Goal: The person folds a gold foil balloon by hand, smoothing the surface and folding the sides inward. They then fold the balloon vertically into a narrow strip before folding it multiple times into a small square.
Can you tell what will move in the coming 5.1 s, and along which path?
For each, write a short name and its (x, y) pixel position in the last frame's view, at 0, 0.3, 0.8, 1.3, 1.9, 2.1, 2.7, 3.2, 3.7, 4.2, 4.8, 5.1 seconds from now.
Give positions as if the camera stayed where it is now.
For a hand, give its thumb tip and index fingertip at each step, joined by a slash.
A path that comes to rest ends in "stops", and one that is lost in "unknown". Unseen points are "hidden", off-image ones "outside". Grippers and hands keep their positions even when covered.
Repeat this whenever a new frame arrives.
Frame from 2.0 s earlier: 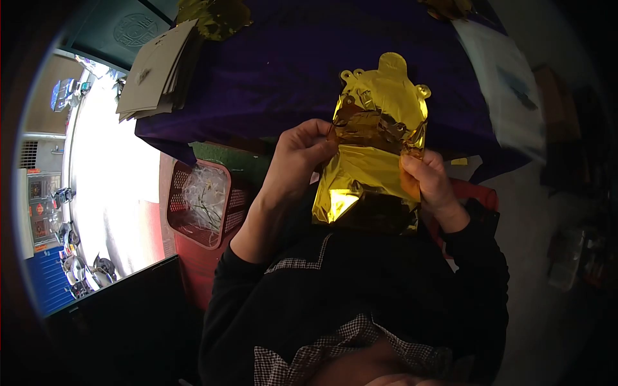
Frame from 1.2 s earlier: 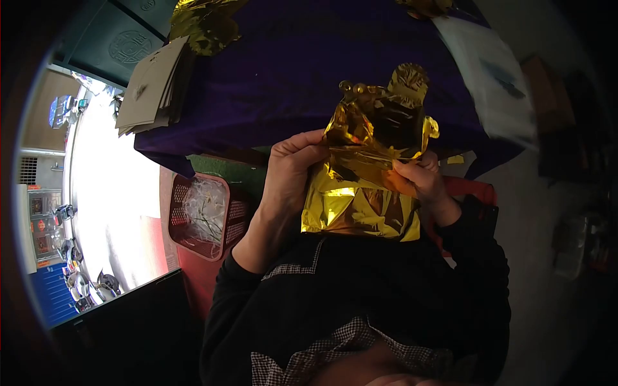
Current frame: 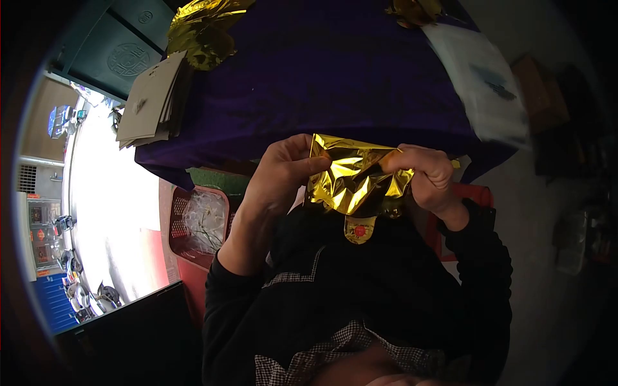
gold foil balloon: (355, 177) (360, 181) (357, 152) outside (356, 24) (362, 41) (345, 55) (335, 41) (326, 30) (340, 28) (339, 45) (346, 46)
left hand: (326, 157)/(331, 149) (323, 154)/(325, 146) (312, 124)/(315, 117) (282, 11)/outside (368, 94)/(379, 72) (307, 39)/outside (315, 42)/(322, 36) (303, 35)/(307, 28) (294, 47)/(301, 39) (290, 41)/(313, 35) (285, 37)/(309, 37) (299, 42)/(307, 45)
right hand: (409, 164)/(386, 164) (429, 152)/(395, 121) (392, 117)/(385, 134) outside/(352, 18) (388, 30)/(371, 30) (387, 35)/(373, 36) (372, 37)/(356, 44) (375, 37)/(363, 52) (388, 8)/(360, 32) (377, 28)/(364, 35) (375, 33)/(362, 42) (379, 28)/(367, 38)

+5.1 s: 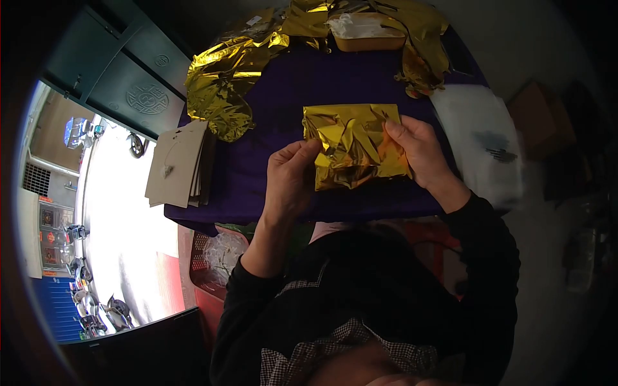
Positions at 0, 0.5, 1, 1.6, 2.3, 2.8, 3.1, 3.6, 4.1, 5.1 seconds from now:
gold foil balloon: (355, 145) (358, 159) (366, 169) (363, 159) (360, 135) (356, 132) (362, 93) (364, 150) (355, 150) (342, 139)
left hand: (314, 143)/(321, 147) (317, 132)/(327, 136) (326, 134)/(335, 138) (332, 133)/(336, 136) (319, 132)/(343, 123) (325, 140)/(330, 121) (298, 120)/(323, 128) (329, 149)/(323, 132) (327, 164)/(313, 123) (299, 136)/(299, 110)
right hand: (386, 123)/(375, 130) (383, 129)/(379, 140) (385, 125)/(375, 132) (395, 109)/(373, 130) (392, 119)/(386, 126) (389, 119)/(383, 129) (401, 119)/(403, 112) (384, 173)/(383, 148) (407, 158)/(393, 140) (384, 150)/(378, 145)

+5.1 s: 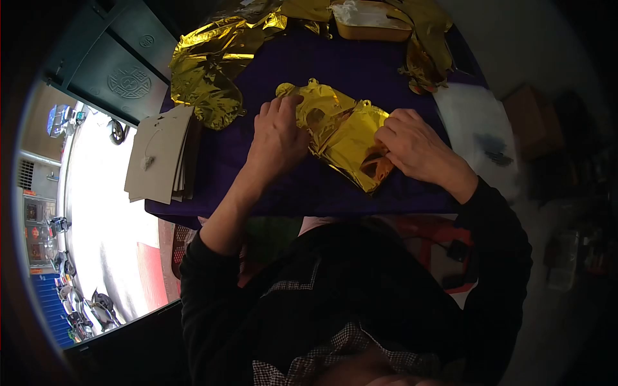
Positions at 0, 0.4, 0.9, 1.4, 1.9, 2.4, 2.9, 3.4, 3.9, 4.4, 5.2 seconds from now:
gold foil balloon: (344, 132) (350, 106) (355, 108) (364, 130) (366, 140) (372, 158) (356, 157) (349, 149) (345, 147) (348, 145) (376, 143)
left hand: (296, 126)/(298, 98) (314, 140)/(299, 133) (323, 159)/(322, 152) (327, 186)/(335, 179) (325, 191)/(327, 189) (322, 182)/(326, 175) (313, 169)/(319, 158) (309, 156)/(314, 145) (311, 151)/(317, 142) (310, 155)/(318, 150) (350, 212)/(335, 159)
right hand: (387, 147)/(382, 142) (380, 140)/(381, 143) (370, 164)/(374, 150) (416, 144)/(421, 117) (409, 156)/(410, 115) (404, 161)/(406, 153) (407, 190)/(395, 193) (407, 167)/(381, 153) (352, 207)/(352, 153) (360, 163)/(370, 165) (435, 196)/(428, 188)

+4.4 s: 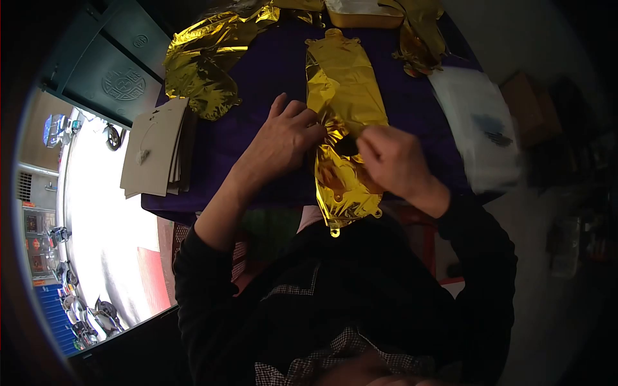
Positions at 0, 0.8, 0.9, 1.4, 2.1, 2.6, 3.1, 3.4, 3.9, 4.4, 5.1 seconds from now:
gold foil balloon: (346, 125) (375, 121) (374, 121) (369, 117) (366, 117) (365, 119) (368, 120) (368, 116) (370, 119) (366, 121) (364, 120)
left hand: (307, 139)/(316, 133) (351, 193)/(333, 139) (350, 192)/(329, 139) (341, 185)/(323, 142) (317, 165)/(321, 137) (329, 140)/(323, 94) (331, 147)/(326, 96) (333, 141)/(328, 95) (353, 170)/(347, 116) (353, 169)/(346, 112) (310, 147)/(322, 129)
right hand: (359, 142)/(369, 143) (438, 174)/(430, 165) (426, 177)/(419, 164) (411, 181)/(403, 164) (407, 183)/(396, 168) (410, 181)/(398, 164) (408, 182)/(394, 168) (423, 167)/(412, 149) (439, 146)/(436, 129) (438, 127)/(438, 109) (438, 129)/(435, 109)

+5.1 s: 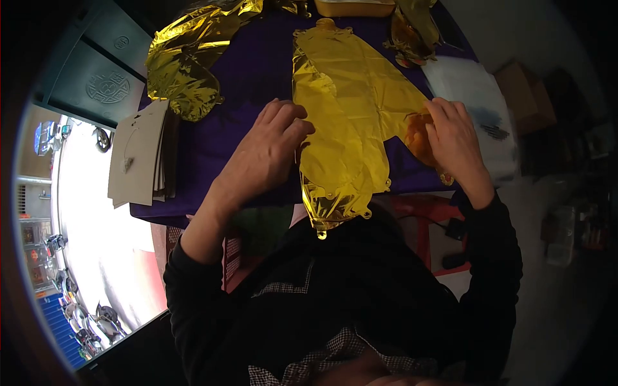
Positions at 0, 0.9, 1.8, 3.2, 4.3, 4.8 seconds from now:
gold foil balloon: (353, 116) (350, 120) (380, 77) (367, 40) (348, 123) (346, 119)
left hand: (296, 147)/(309, 127) (291, 180)/(305, 156) (327, 89)/(327, 81) (321, 43)/(348, 26) (324, 174)/(295, 124) (321, 185)/(283, 126)
right hand: (432, 123)/(430, 102) (351, 190)/(341, 172) (415, 115)/(425, 78) (475, 64)/(475, 60) (395, 141)/(388, 140) (397, 143)/(382, 138)

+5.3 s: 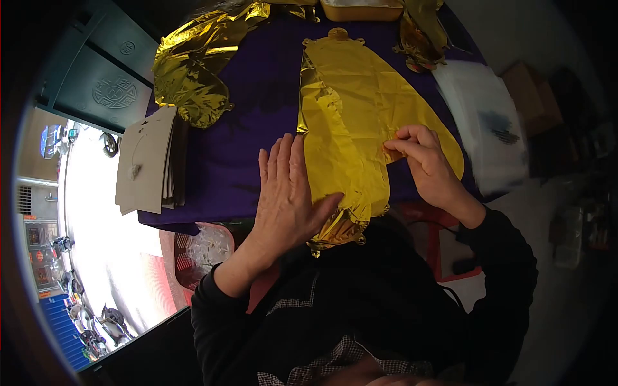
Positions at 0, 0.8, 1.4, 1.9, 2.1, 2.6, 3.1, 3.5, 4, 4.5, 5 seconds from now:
gold foil balloon: (357, 125) (354, 129) (355, 131) (355, 129) (355, 132) (358, 135) (358, 136) (350, 141) (344, 144) stops
left hand: (332, 195)/(298, 138) (304, 190)/(310, 154) (303, 155)/(316, 127) (313, 158)/(318, 125) (315, 169)/(319, 126) (318, 174)/(319, 125) (317, 173)/(320, 124) (318, 173)/(319, 128) (308, 157)/(315, 122) (308, 148)/(315, 120) (307, 145)/(316, 118)
right hand: (409, 154)/(389, 147) (408, 160)/(387, 156) (406, 161)/(386, 157) (406, 160)/(386, 156) (405, 160)/(388, 156) (446, 144)/(455, 138) (450, 127)/(452, 132) (407, 104)/(400, 111) (399, 151)/(394, 119) (376, 191)/(370, 128) (388, 192)/(382, 130)

